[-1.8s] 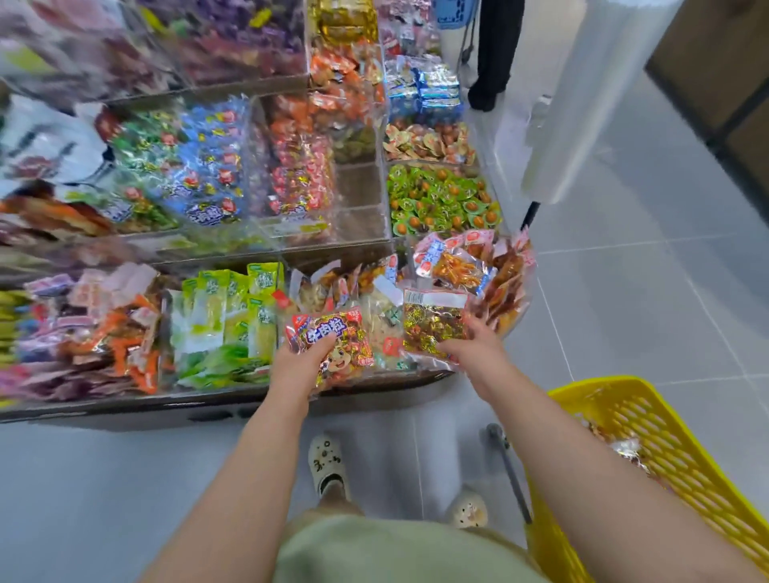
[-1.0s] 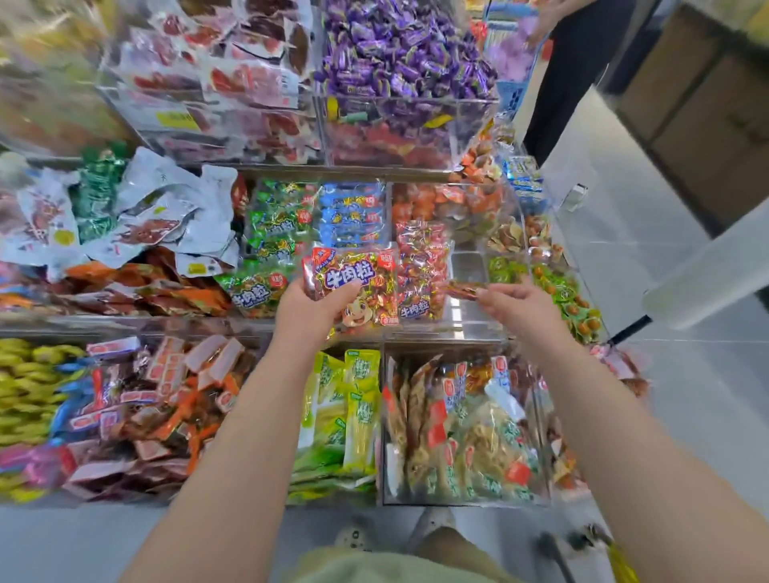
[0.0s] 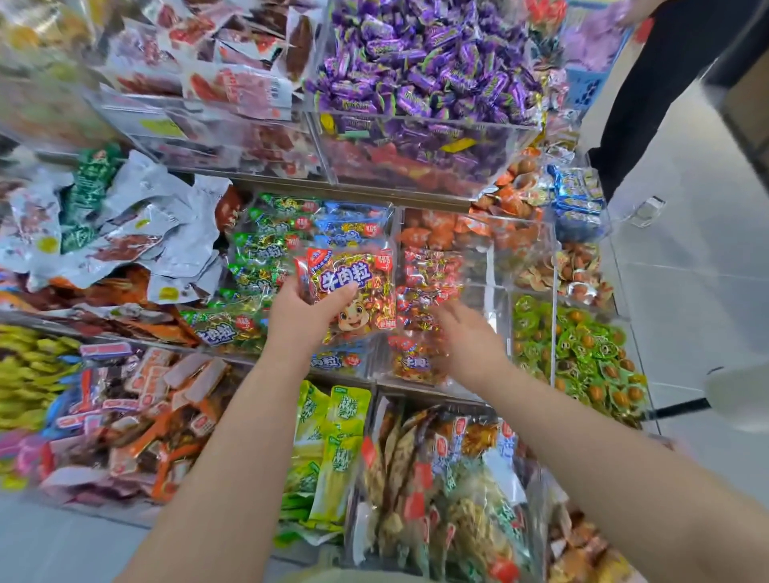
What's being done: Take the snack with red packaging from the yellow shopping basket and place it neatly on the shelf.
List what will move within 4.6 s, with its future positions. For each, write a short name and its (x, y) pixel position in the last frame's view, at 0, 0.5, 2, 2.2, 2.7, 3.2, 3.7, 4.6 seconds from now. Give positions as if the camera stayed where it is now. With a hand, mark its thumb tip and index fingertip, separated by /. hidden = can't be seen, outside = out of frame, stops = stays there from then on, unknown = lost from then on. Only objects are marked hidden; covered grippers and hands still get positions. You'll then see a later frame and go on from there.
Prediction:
red beef snack packet: (350, 290) (351, 286) (516, 310) (503, 305) (483, 290) (477, 288) (475, 278) (480, 273)
red beef snack packet: hidden hidden (411, 279) (416, 261) (415, 250) (417, 248) (415, 251) (430, 253)
left hand: (358, 280)/(326, 274) (356, 281)/(335, 274) (410, 250)/(388, 241) (416, 236)/(387, 223) (411, 235)/(388, 224) (409, 237)/(399, 228) (410, 237)/(385, 224) (415, 239)/(411, 233)
right hand: (430, 363)/(426, 309) (400, 346)/(397, 300) (521, 307)/(541, 291) (512, 304)/(526, 283) (511, 279)/(505, 274) (488, 298)/(495, 259) (496, 286)/(492, 259) (497, 264)/(489, 255)

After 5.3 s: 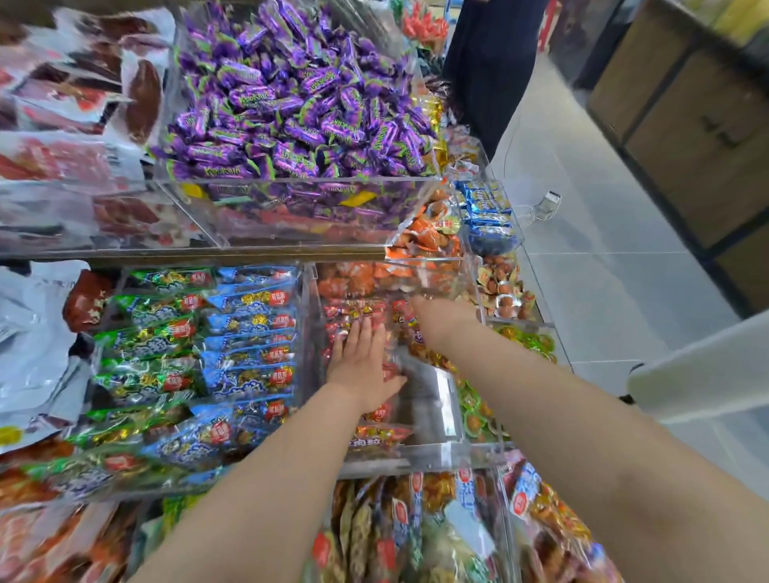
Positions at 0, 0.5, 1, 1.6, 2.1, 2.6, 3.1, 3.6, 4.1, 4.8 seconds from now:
left hand: (406, 371)/(377, 317) (407, 385)/(372, 322) (404, 376)/(377, 319) (543, 577)/outside outside outside outside outside outside outside
right hand: (438, 322)/(417, 297) (420, 341)/(409, 292) (422, 342)/(418, 294) outside outside outside outside outside outside outside

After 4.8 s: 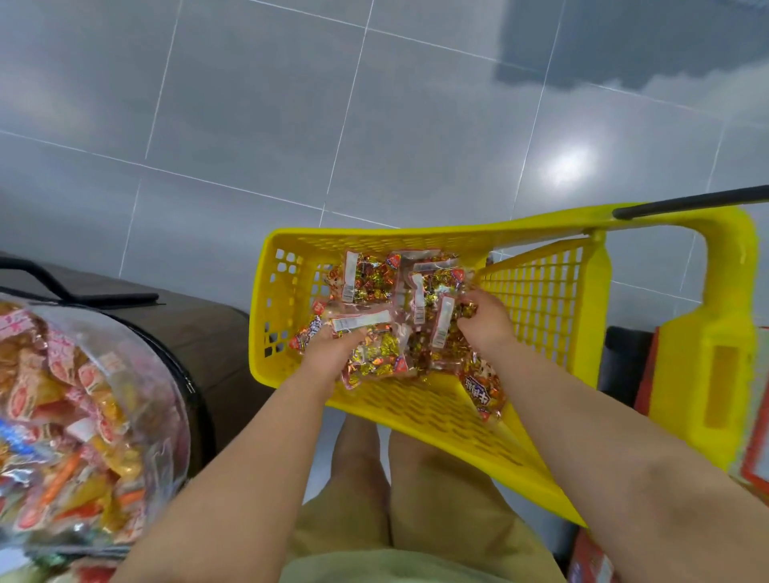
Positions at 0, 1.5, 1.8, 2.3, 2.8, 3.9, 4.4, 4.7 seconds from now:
red beef snack packet: (373, 347) (389, 368) (392, 374) (385, 366) hidden hidden hidden hidden
red beef snack packet: (454, 322) (369, 341) (371, 348) (350, 348) (205, 570) outside outside outside
red beef snack packet: (483, 387) (481, 359) (482, 368) (461, 374) (287, 468) outside outside outside
left hand: (369, 328)/(353, 323) (368, 332)/(353, 324) (372, 338)/(348, 324) (347, 339)/(329, 327) (179, 581)/(158, 580) outside outside outside
right hand: (459, 319)/(457, 298) (443, 391)/(440, 369) (450, 387)/(440, 379) (443, 357)/(432, 349) (292, 414)/(301, 385) outside outside outside

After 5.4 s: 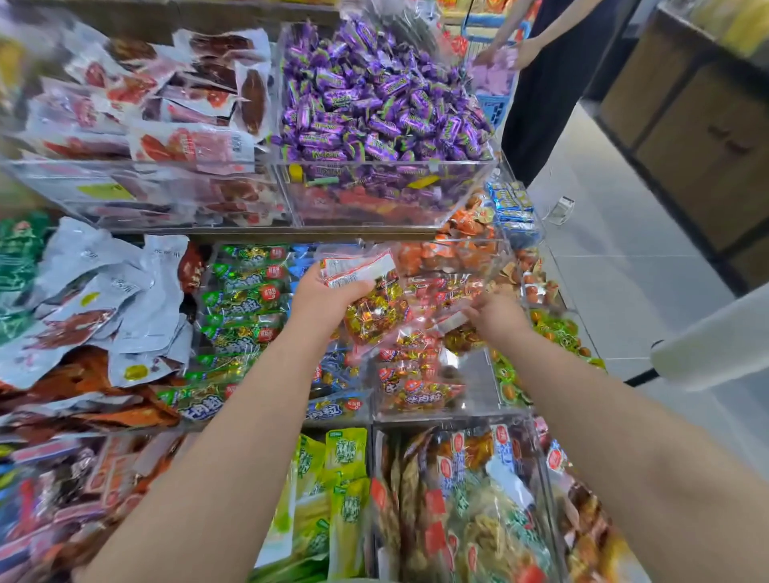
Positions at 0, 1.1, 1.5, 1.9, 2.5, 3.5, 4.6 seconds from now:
red beef snack packet: (371, 299) (332, 289) (361, 287) (386, 292) (386, 296) (444, 299) (454, 310)
red beef snack packet: (451, 322) (401, 324) (454, 291) (455, 303) (446, 298) hidden hidden
left hand: (374, 283)/(353, 267) (331, 270)/(306, 262) (361, 267)/(335, 261) (389, 275)/(366, 265) (389, 281)/(362, 270) (381, 262)/(349, 276) (378, 278)/(354, 282)
right hand: (469, 303)/(472, 307) (388, 325)/(414, 313) (453, 278)/(459, 262) (460, 311)/(448, 290) (448, 322)/(439, 278) (463, 304)/(455, 284) (466, 334)/(452, 289)

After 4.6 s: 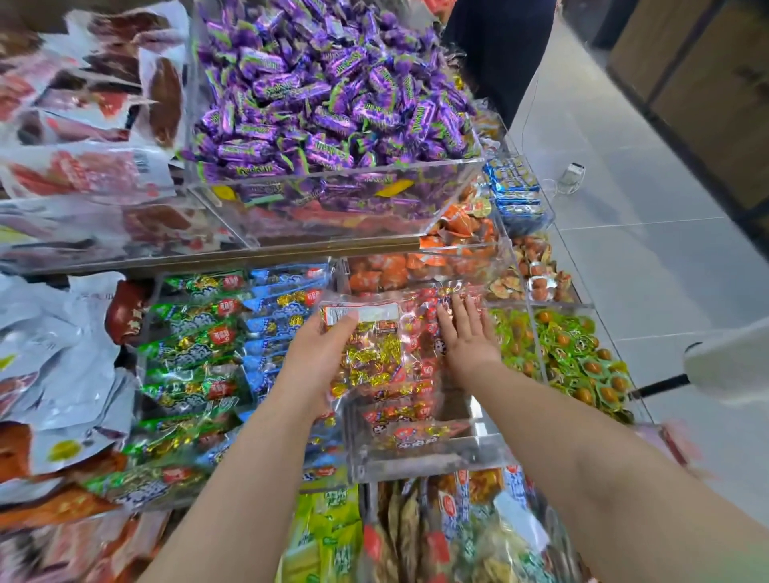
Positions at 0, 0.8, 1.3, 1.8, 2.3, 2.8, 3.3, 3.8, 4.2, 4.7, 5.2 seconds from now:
red beef snack packet: (375, 349) (462, 351) (451, 359) (443, 352) (441, 352) (456, 349) (456, 349) hidden hidden hidden hidden
left hand: (351, 308)/(327, 308) (427, 342)/(425, 360) (387, 411)/(404, 397) (436, 428)/(398, 345) (428, 428)/(392, 341) (469, 452)/(470, 448) outside outside outside outside outside
right hand: (466, 350)/(446, 301) (481, 339)/(482, 309) (476, 359)/(457, 333) (461, 361)/(444, 313) (445, 388)/(446, 314) (538, 458)/(531, 449) outside outside outside outside outside

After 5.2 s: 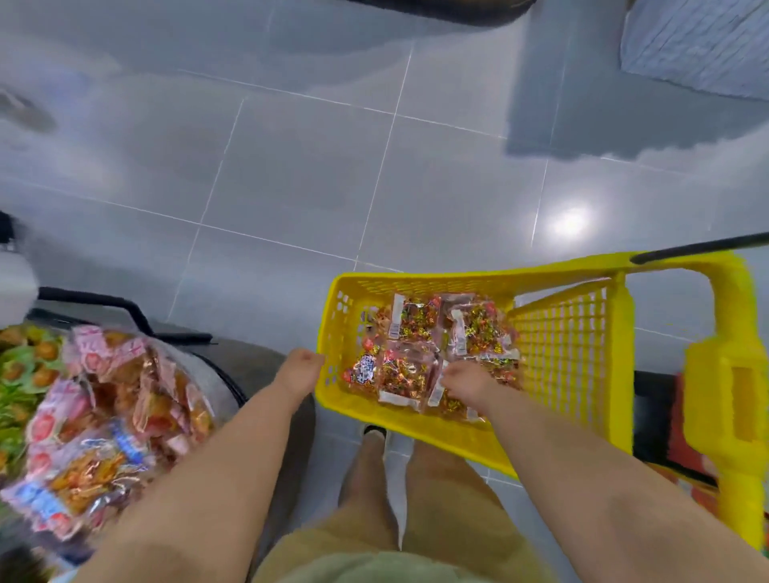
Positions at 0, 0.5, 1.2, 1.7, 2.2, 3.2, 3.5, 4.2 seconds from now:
red beef snack packet: (404, 375) (401, 378) (394, 338) (362, 356) (349, 366) hidden hidden hidden
red beef snack packet: (415, 319) (415, 319) (415, 319) (416, 316) (410, 320) (392, 374) (388, 371) (296, 425)
red beef snack packet: (476, 328) (476, 328) (476, 328) (476, 328) (476, 328) (488, 330) (484, 329) (379, 367)
left hand: (327, 364)/(324, 375) (329, 338)/(324, 348) (373, 324)/(377, 325) (349, 339)/(340, 335) (343, 350)/(333, 344) (390, 354)/(374, 349) (388, 348)/(365, 347) (279, 412)/(260, 414)
right hand: (443, 379)/(439, 379) (399, 378)/(407, 343) (402, 332)/(409, 332) (413, 319)/(438, 313) (417, 318)/(430, 323) (469, 331)/(513, 319) (470, 341)/(517, 305) (359, 378)/(375, 353)

